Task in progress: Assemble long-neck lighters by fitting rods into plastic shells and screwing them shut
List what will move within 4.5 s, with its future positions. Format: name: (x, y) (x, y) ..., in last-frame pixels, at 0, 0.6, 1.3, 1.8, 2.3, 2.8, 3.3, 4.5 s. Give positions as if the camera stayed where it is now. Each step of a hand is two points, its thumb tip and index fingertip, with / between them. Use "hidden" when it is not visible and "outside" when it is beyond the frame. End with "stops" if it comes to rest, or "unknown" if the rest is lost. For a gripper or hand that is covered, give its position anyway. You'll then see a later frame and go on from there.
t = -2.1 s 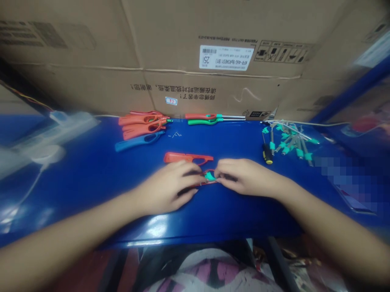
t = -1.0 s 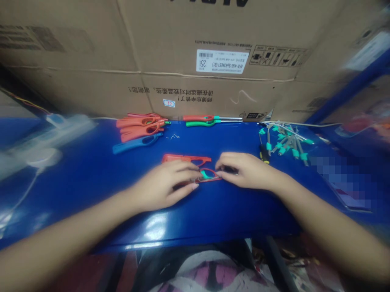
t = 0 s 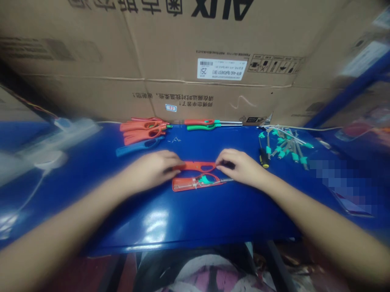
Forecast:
orange lighter body with metal rod: (199, 182) (199, 182) (199, 182) (194, 184) (195, 185) (194, 184) (194, 182) (197, 172)
orange plastic shell half: (193, 165) (194, 166) (196, 177) (193, 181) (194, 181) (194, 182) (194, 180) (196, 172)
left hand: (180, 170)/(185, 168) (184, 166)/(182, 168) (189, 178)/(191, 176) (187, 189)/(190, 182) (185, 190)/(190, 183) (184, 191)/(190, 182) (186, 189)/(188, 181) (194, 170)/(195, 173)
right hand: (219, 167)/(217, 167) (216, 166)/(214, 163) (211, 184)/(208, 170) (207, 188)/(204, 177) (207, 189)/(205, 176) (207, 190)/(204, 177) (211, 184)/(205, 175) (215, 172)/(211, 165)

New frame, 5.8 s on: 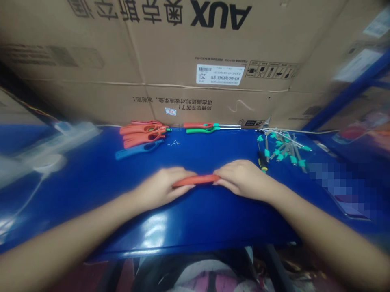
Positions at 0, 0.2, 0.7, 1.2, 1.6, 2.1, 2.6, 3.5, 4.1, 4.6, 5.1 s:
orange lighter body with metal rod: (197, 181) (197, 178) (194, 175) (186, 162) (187, 164) (191, 170) (190, 176) (198, 173) (198, 175) (199, 178) (197, 180)
orange plastic shell half: (197, 178) (197, 176) (194, 173) (186, 161) (187, 162) (191, 168) (190, 175) (198, 171) (198, 174) (199, 178) (197, 179)
black and yellow screwdriver: (262, 161) (262, 161) (262, 161) (262, 161) (262, 161) (262, 161) (262, 161) (262, 161) (255, 151) (249, 144) (191, 156)
green plastic collar: hidden hidden hidden (237, 155) (228, 160) (218, 167) (215, 174) (225, 167) (224, 169) (226, 173) (227, 173)
left hand: (193, 187)/(201, 177) (190, 182)/(199, 174) (191, 182)/(196, 172) (181, 166)/(185, 158) (180, 166)/(187, 158) (187, 175)/(193, 166) (192, 183)/(191, 181) (187, 182)/(192, 167) (186, 182)/(190, 171) (186, 185)/(192, 175) (191, 189)/(194, 176)
right hand: (214, 182)/(216, 181) (213, 181)/(215, 177) (215, 174)/(218, 174) (234, 158)/(235, 151) (227, 162)/(225, 163) (216, 172)/(214, 168) (215, 176)/(215, 175) (224, 169)/(226, 168) (251, 155)/(256, 148) (247, 149)/(246, 141) (194, 160)/(187, 152)

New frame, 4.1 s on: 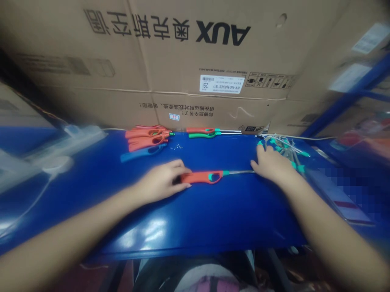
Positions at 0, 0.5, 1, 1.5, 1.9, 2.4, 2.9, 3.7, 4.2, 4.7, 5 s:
orange lighter body with metal rod: (201, 178) (201, 181) (199, 183) (199, 183) (206, 184) stops
orange plastic shell half: (201, 177) (201, 181) (199, 182) (199, 182) (206, 184) stops
black and yellow screwdriver: (255, 154) (250, 149) (193, 159) (200, 157) (230, 152) (232, 153) (229, 157) (229, 161) stops
small silver screw: hidden hidden hidden (174, 156) (197, 165) (196, 168) (195, 176) (195, 184) (198, 191) stops
left hand: (188, 185)/(193, 174) (189, 187)/(194, 178) (194, 191)/(196, 179) (195, 192)/(197, 179) (200, 197)/(202, 178) (196, 172)/(202, 174) (198, 176)/(199, 174) (198, 187)/(200, 188) (199, 195)/(201, 196) (201, 198)/(201, 200) (202, 199)/(203, 200)
right hand: (252, 159)/(256, 153) (248, 153)/(247, 146) (197, 164)/(190, 156) (201, 156)/(196, 150) (235, 137)/(230, 148) (239, 135)/(231, 150) (233, 142)/(227, 155) (233, 145)/(229, 158) (233, 148)/(233, 160) (221, 174)/(223, 154) (217, 177)/(233, 149)

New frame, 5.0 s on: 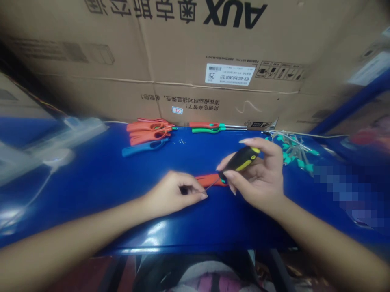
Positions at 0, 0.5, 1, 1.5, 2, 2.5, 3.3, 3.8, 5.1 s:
orange lighter body with metal rod: (210, 181) (209, 181) (213, 186) (213, 186) (213, 187) (213, 187) (212, 187) (217, 188) (216, 187)
orange plastic shell half: (210, 180) (209, 180) (213, 185) (213, 185) (213, 186) (212, 186) (212, 186) (217, 187) (216, 186)
black and yellow screwdriver: (240, 162) (240, 153) (232, 159) (232, 161) (231, 162) (230, 165) (215, 157) (207, 161) (213, 161)
left hand: (206, 197)/(206, 197) (197, 192)/(205, 177) (201, 195)/(210, 183) (203, 196)/(203, 189) (203, 197)/(203, 189) (203, 196)/(203, 190) (202, 196)/(205, 182) (205, 194)/(211, 182) (207, 195)/(212, 188)
right hand: (224, 176)/(243, 147) (227, 166)/(245, 132) (219, 174)/(233, 140) (218, 178)/(233, 143) (217, 179)/(230, 144) (219, 181)/(232, 148) (205, 170)/(203, 149) (210, 161)/(192, 136) (214, 171)/(199, 148)

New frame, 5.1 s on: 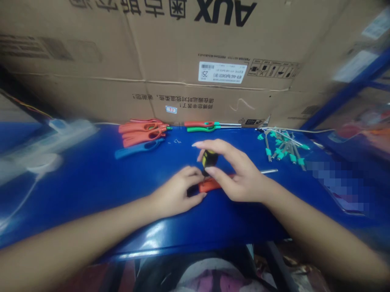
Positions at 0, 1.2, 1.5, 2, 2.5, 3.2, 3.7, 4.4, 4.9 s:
right hand: (211, 169)/(195, 146) (213, 163)/(198, 142) (212, 163)/(198, 146) (217, 159)/(197, 145) (212, 165)/(200, 151) (215, 165)/(191, 150) (211, 168)/(196, 154) (219, 153)/(200, 139) (211, 158)/(199, 142)

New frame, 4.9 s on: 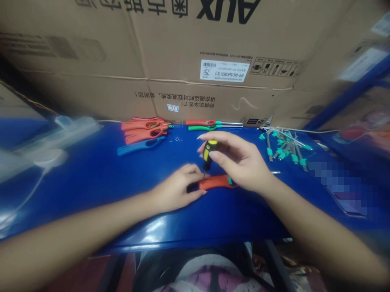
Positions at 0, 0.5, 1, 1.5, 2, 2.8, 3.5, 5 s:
orange lighter body with metal rod: (214, 182) (212, 184) (212, 184) (214, 182) (213, 186) (212, 186) (206, 178) (197, 131)
orange plastic shell half: (214, 182) (212, 183) (212, 183) (214, 182) (213, 185) (212, 185) (206, 177) (197, 130)
black and yellow screwdriver: (209, 153) (210, 163) (211, 163) (210, 159) (209, 167) (208, 165) (246, 138) (240, 157)
green plastic collar: hidden hidden hidden hidden hidden hidden (233, 175) (217, 131)
left hand: (205, 191)/(212, 180) (204, 191)/(209, 184) (204, 191)/(209, 183) (205, 192)/(210, 183) (205, 192)/(210, 185) (208, 194)/(211, 184) (197, 182)/(201, 175) (191, 133)/(192, 129)
right hand: (210, 155)/(198, 140) (206, 172)/(193, 156) (206, 171)/(196, 153) (212, 160)/(198, 144) (203, 174)/(198, 162) (209, 170)/(196, 159) (242, 143)/(239, 139) (233, 162)/(237, 158)

